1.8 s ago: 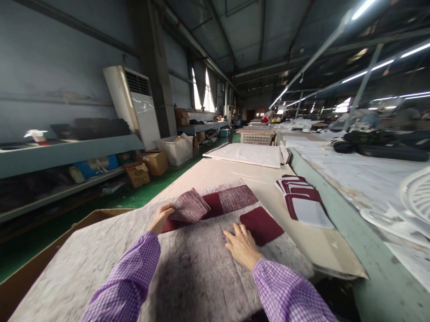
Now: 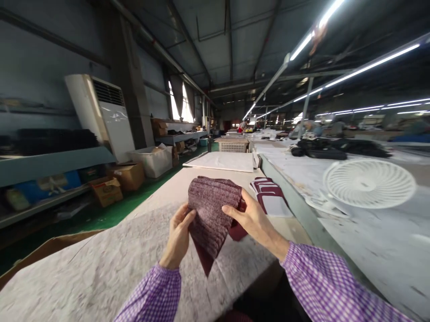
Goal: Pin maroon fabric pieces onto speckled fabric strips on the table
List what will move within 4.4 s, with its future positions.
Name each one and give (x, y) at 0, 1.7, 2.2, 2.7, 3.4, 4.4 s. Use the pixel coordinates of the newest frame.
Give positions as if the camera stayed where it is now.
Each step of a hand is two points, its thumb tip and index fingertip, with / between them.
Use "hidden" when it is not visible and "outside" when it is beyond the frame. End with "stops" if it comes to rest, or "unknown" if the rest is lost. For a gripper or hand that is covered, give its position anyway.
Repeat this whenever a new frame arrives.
speckled fabric strip with maroon end: (212, 215) outside outside stops
right hand: (224, 205)/(227, 192) outside unknown

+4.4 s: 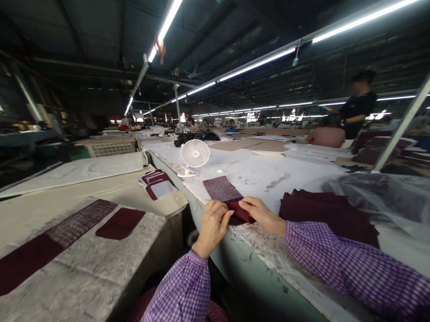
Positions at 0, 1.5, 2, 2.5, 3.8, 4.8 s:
maroon fabric piece: (239, 210) (244, 245) (243, 244) (247, 248) (267, 243) (264, 242)
pile of maroon fabric pieces: (326, 215) (324, 217) (327, 206) (332, 207) stops
left hand: (232, 213)/(232, 217) (227, 224)/(232, 215) (227, 223)/(231, 216) (236, 221)/(236, 208) (259, 215)/(263, 219) (255, 215)/(262, 219)
right hand: (238, 203)/(242, 209) (304, 238)/(282, 231) (314, 223)/(293, 219) (265, 228)/(256, 202) (274, 211)/(268, 213) (270, 214)/(269, 217)

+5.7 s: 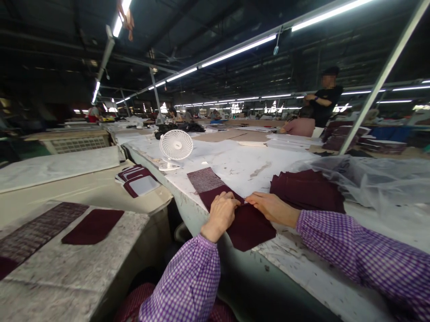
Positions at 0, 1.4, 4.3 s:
maroon fabric piece: (250, 226) (247, 225) (253, 214)
left hand: (235, 204)/(241, 207) (219, 208)/(223, 212) (235, 231)/(241, 232)
right hand: (254, 203)/(246, 205) (251, 206)/(228, 207) (241, 191)/(235, 194)

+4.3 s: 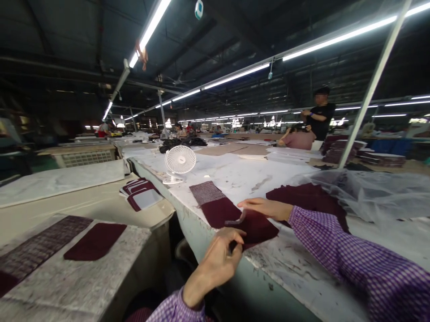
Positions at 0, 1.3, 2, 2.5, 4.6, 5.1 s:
maroon fabric piece: (254, 228) (251, 243) (255, 239) (255, 238) stops
left hand: (237, 245)/(243, 246) (242, 215)/(240, 213) (241, 217)/(245, 217) (243, 217)/(246, 220) (226, 222)/(230, 225) (221, 222)/(225, 225)
right hand: (242, 204)/(236, 208) (248, 220)/(237, 210) (254, 210)/(249, 212) (251, 212)/(251, 216) (257, 221)/(236, 220) (249, 220)/(232, 221)

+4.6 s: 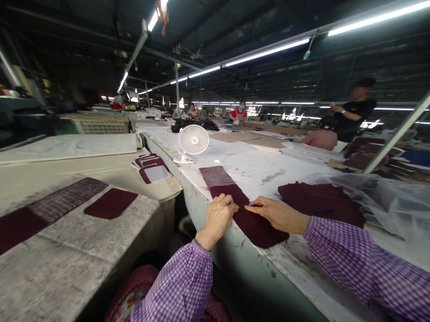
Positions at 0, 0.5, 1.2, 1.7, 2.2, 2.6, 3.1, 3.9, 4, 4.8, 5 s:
maroon fabric piece: (261, 228) (260, 226) (260, 228) (260, 227) (260, 227) (261, 229) (260, 225) (232, 192) (231, 193) (185, 178) (225, 196)
left hand: (236, 207)/(239, 211) (230, 207)/(234, 210) (227, 207)/(232, 209) (228, 207)/(232, 210) (229, 206)/(232, 211) (228, 209)/(231, 214) (224, 212)/(227, 209) (216, 194)/(218, 195) (221, 194)/(221, 196) (187, 180)/(188, 179) (230, 205)/(232, 206)
right hand: (268, 212)/(245, 208) (259, 210)/(241, 208) (256, 209)/(236, 208) (256, 211)/(236, 207) (248, 203)/(236, 203) (248, 213)/(232, 213) (254, 211)/(250, 203) (259, 195)/(250, 180) (246, 194)/(239, 189) (235, 193)/(233, 188) (245, 182)/(241, 195)

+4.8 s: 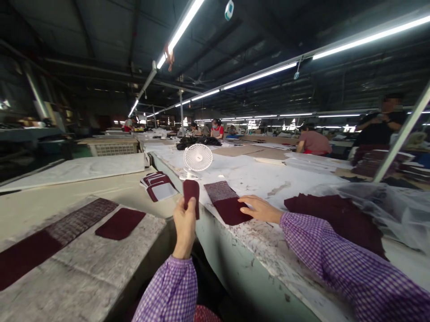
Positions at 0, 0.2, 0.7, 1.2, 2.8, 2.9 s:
maroon fabric piece: (191, 196) (230, 212) (260, 248) (265, 248) stops
left hand: (193, 198)/(194, 196) (236, 222)/(238, 222) (246, 218)/(245, 211) (256, 219)/(260, 224) stops
right hand: (241, 208)/(238, 203) (249, 197)/(247, 210) (263, 225)/(254, 213) (269, 217)/(263, 218) (271, 219)/(264, 222) (269, 220)/(261, 223)

